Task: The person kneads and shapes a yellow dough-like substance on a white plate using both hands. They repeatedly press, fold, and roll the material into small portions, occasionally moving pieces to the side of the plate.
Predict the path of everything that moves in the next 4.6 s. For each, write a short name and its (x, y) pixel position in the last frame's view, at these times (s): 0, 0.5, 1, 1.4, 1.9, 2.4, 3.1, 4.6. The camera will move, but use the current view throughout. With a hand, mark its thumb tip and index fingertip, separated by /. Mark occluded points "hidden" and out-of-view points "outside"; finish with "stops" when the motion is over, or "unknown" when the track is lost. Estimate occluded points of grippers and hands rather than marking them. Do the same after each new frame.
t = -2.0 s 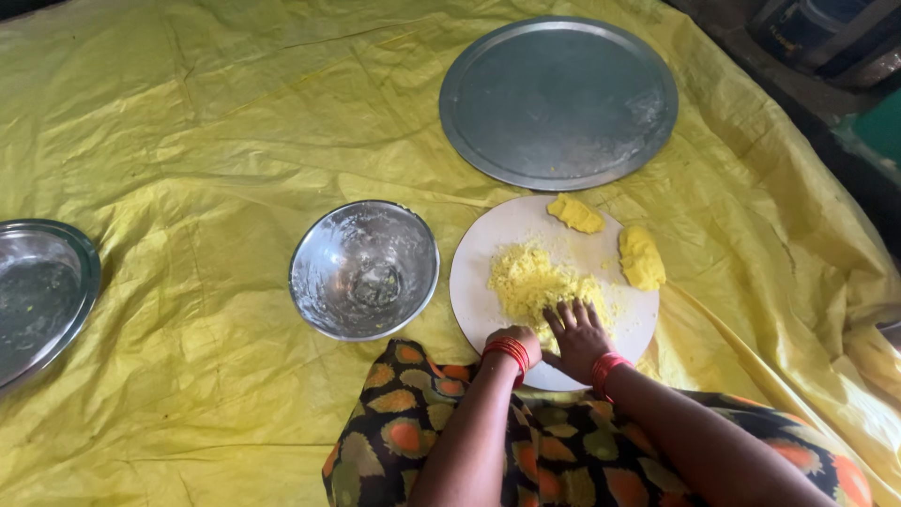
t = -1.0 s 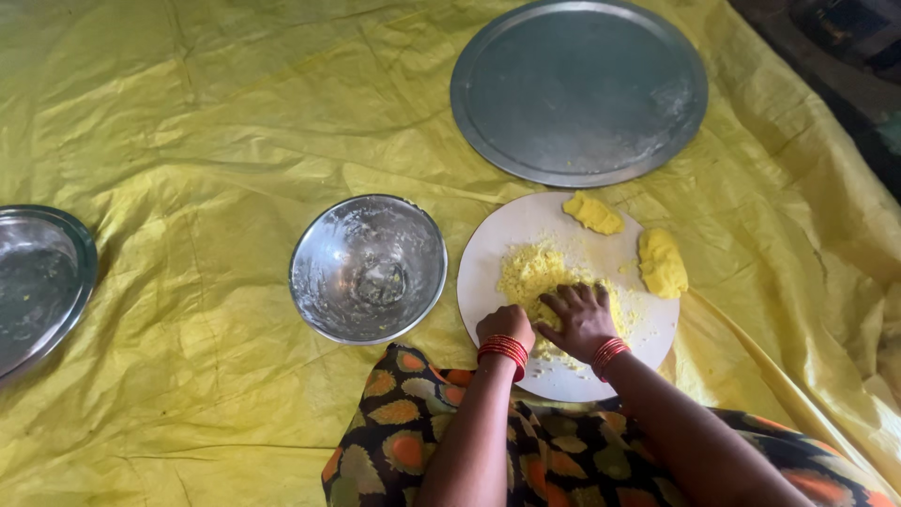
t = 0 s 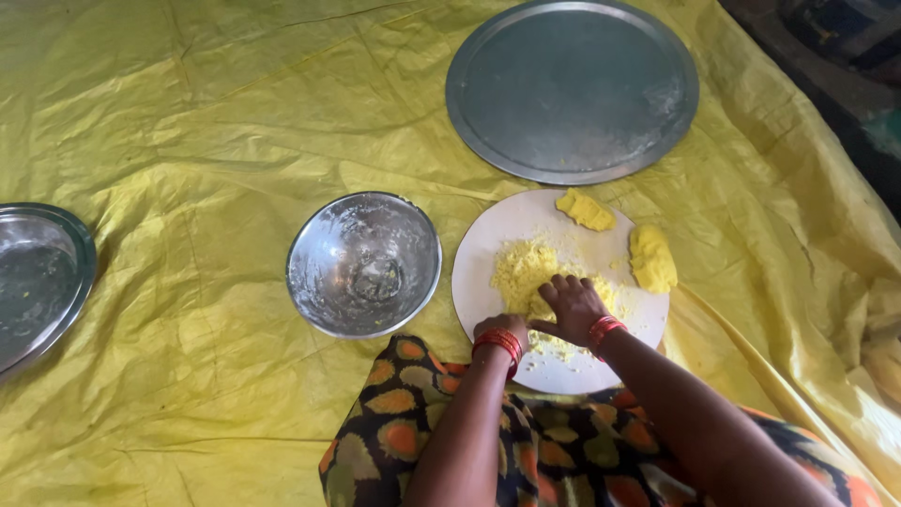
left hand: (518, 333)/(513, 337) (514, 318)/(513, 323) (538, 312)/(526, 295) (554, 330)/(525, 293) (552, 336)/(534, 303) (534, 308)/(531, 289) (533, 286)/(524, 272) (544, 307)/(534, 286)
right hand: (531, 322)/(544, 291) (578, 335)/(561, 300) (589, 328)/(562, 305) (602, 275)/(599, 259) (573, 291)/(564, 284) (564, 307)/(565, 288) (535, 306)/(545, 288) (603, 293)/(593, 289)

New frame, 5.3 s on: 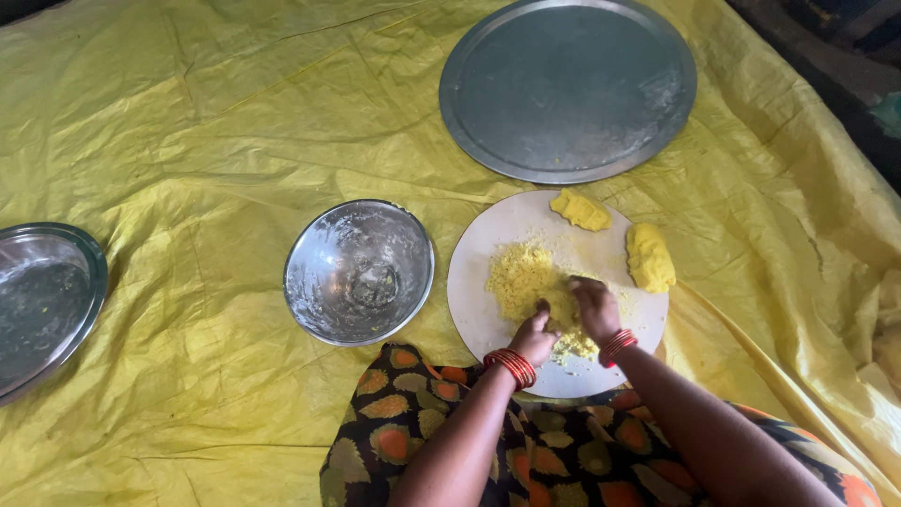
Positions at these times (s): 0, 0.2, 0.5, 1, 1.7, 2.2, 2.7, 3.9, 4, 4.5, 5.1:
yellow dough lump: (562, 311) (561, 302) (558, 302) (553, 305) (561, 310) (567, 303) (569, 312) (545, 297) (543, 294) (560, 312) (550, 311)
left hand: (554, 330)/(554, 312) (534, 313)/(540, 307) (524, 286)/(529, 279) (528, 285)/(535, 279) (515, 284)/(521, 276) (540, 298)/(529, 284) (554, 317)/(529, 295) (511, 278)/(491, 270) (515, 278)/(492, 270) stops
right hand: (574, 283)/(566, 279) (543, 324)/(546, 297) (539, 339)/(533, 299) (534, 295)/(545, 283) (548, 359)/(551, 317) (581, 332)/(577, 326) (592, 278)/(584, 272) (530, 305)/(551, 294) (527, 304)/(547, 290) (545, 350)/(560, 299) (540, 296)/(547, 276)

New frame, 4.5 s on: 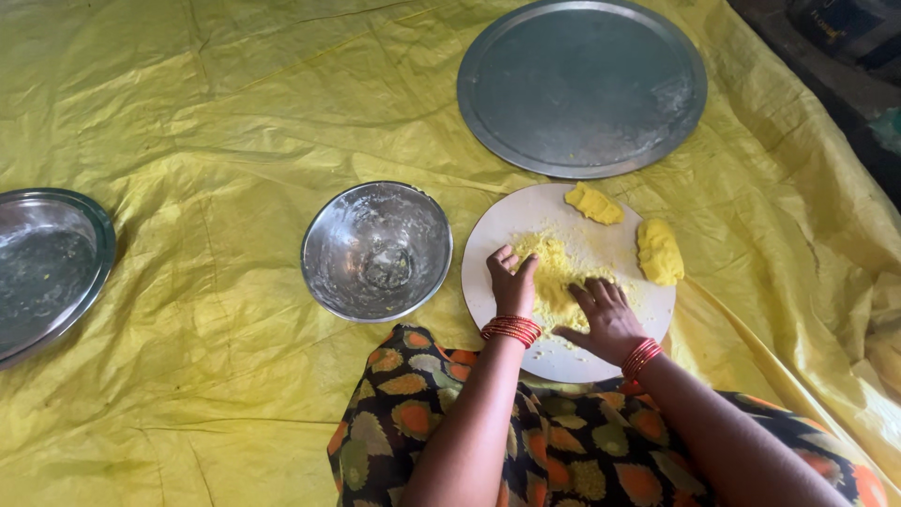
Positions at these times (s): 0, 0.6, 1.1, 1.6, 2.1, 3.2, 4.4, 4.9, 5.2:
left hand: (533, 256)/(507, 247) (530, 256)/(506, 248) (529, 255)/(509, 248) (525, 252)/(505, 245) (532, 256)/(510, 247) (529, 303)/(543, 306) (504, 262)/(491, 255) (522, 263)/(502, 254) (527, 264)/(505, 254)
right hand: (555, 332)/(571, 284) (550, 281)/(557, 262) (537, 328)/(542, 299) (533, 319)/(549, 287) (545, 343)/(551, 310) (551, 311)/(545, 303) (545, 334)/(557, 291) (572, 340)/(571, 303) (584, 293)/(595, 289)

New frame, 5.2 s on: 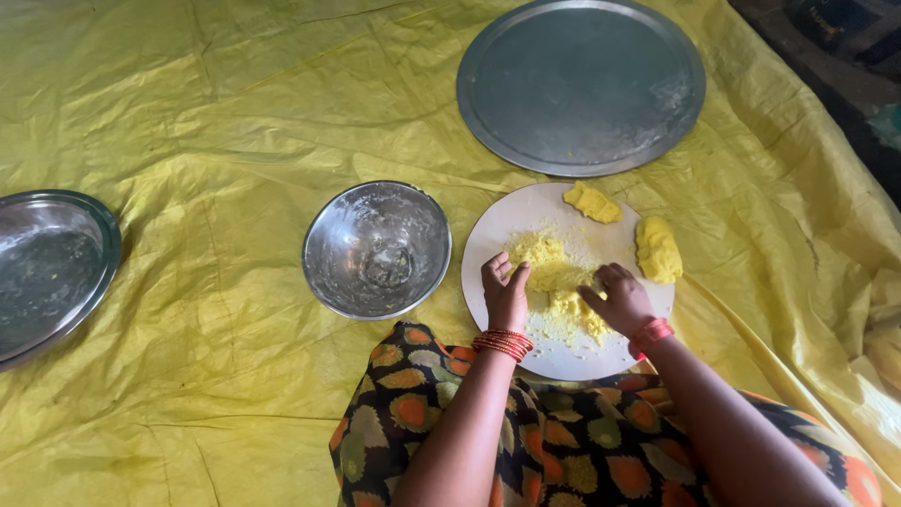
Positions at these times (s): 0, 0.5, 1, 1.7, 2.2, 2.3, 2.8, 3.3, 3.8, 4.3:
yellow dough lump: (576, 296) (577, 294) (560, 284) (580, 285) (578, 290) (573, 290) (578, 290) (580, 291) (581, 294) (587, 294)
left hand: (525, 264)/(504, 254) (527, 261)/(506, 252) (536, 265)/(516, 253) (531, 262)/(508, 251) (535, 266)/(511, 254) (536, 267)/(512, 255) (556, 288)/(532, 272) (564, 298)/(540, 279) stops
right hand: (583, 292)/(594, 289) (550, 315)/(552, 286) (543, 285)/(555, 279) (555, 346)/(568, 292) (601, 269)/(600, 273) (591, 285)/(592, 286) (635, 259)/(626, 256) (628, 262)/(624, 258) (616, 270)/(621, 258) (617, 261)/(621, 265)

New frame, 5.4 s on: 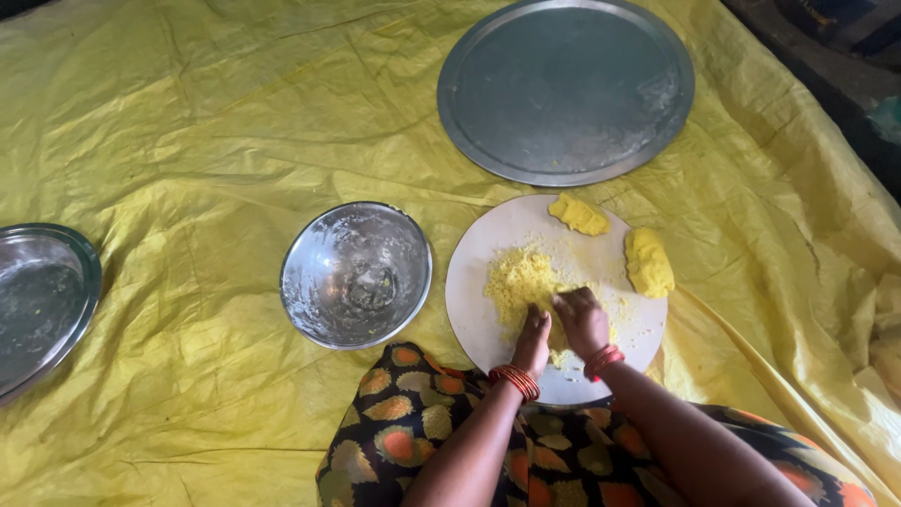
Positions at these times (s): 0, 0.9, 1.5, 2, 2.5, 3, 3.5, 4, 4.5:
yellow dough lump: (559, 324) (572, 326) (572, 325) (529, 298) (496, 303) (498, 296) (499, 286) (497, 291) (496, 293)
pile of yellow dough crumbs: (521, 279) (521, 279) (521, 279) (521, 279) (521, 279) (521, 279) (544, 289) (544, 310) (541, 312)
left hand: (545, 312)/(533, 303) (577, 343)/(550, 295) (567, 347)/(560, 298) (541, 301)/(534, 294) (500, 308)/(501, 291) (499, 296)/(502, 283) stops
right hand: (561, 300)/(562, 297) (579, 278)/(591, 265) (583, 280)/(591, 271) (582, 303)/(599, 280) (583, 303)/(601, 276) (563, 311)/(575, 279) (535, 332)/(559, 296) (589, 284)/(597, 275) (609, 333)/(612, 348)

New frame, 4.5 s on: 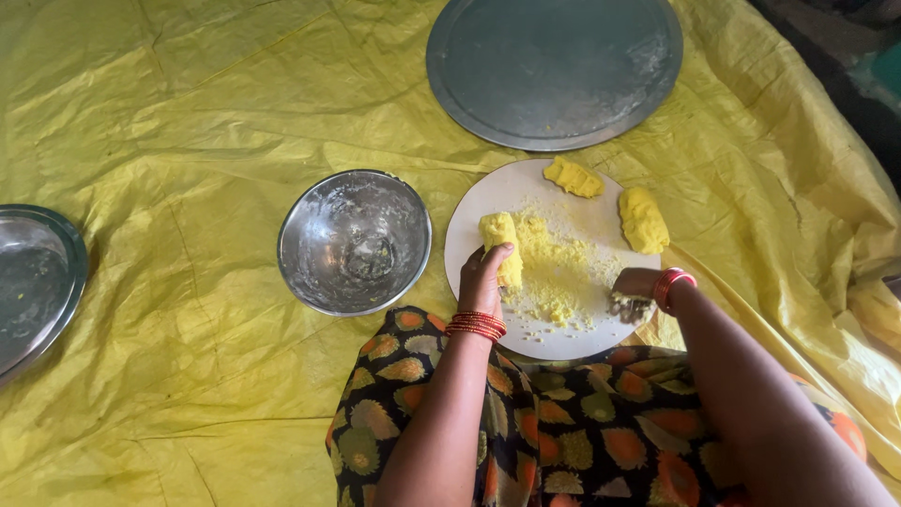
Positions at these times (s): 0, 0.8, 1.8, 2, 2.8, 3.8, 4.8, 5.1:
yellow dough lump: (501, 249) (502, 251) (477, 245) (475, 243) (465, 238) (472, 244) (461, 245) (462, 236)
pile of yellow dough crumbs: (546, 268) (548, 265) (539, 257) (542, 258) (542, 263) (547, 261) (526, 254) (538, 260)
left hand: (506, 246)/(506, 239) (508, 246)/(506, 239) (474, 237)/(474, 234) (468, 234)/(469, 234) (457, 229)/(458, 225) (467, 232)/(470, 231) (453, 234)/(455, 232) (452, 229)/(454, 228)
right hand: (611, 291)/(613, 306) (585, 261)/(574, 265) (558, 265)/(541, 274) (548, 323)/(538, 331) (576, 295)/(566, 272) (575, 373)/(557, 357) (543, 268)/(541, 239) (523, 220)/(530, 186)

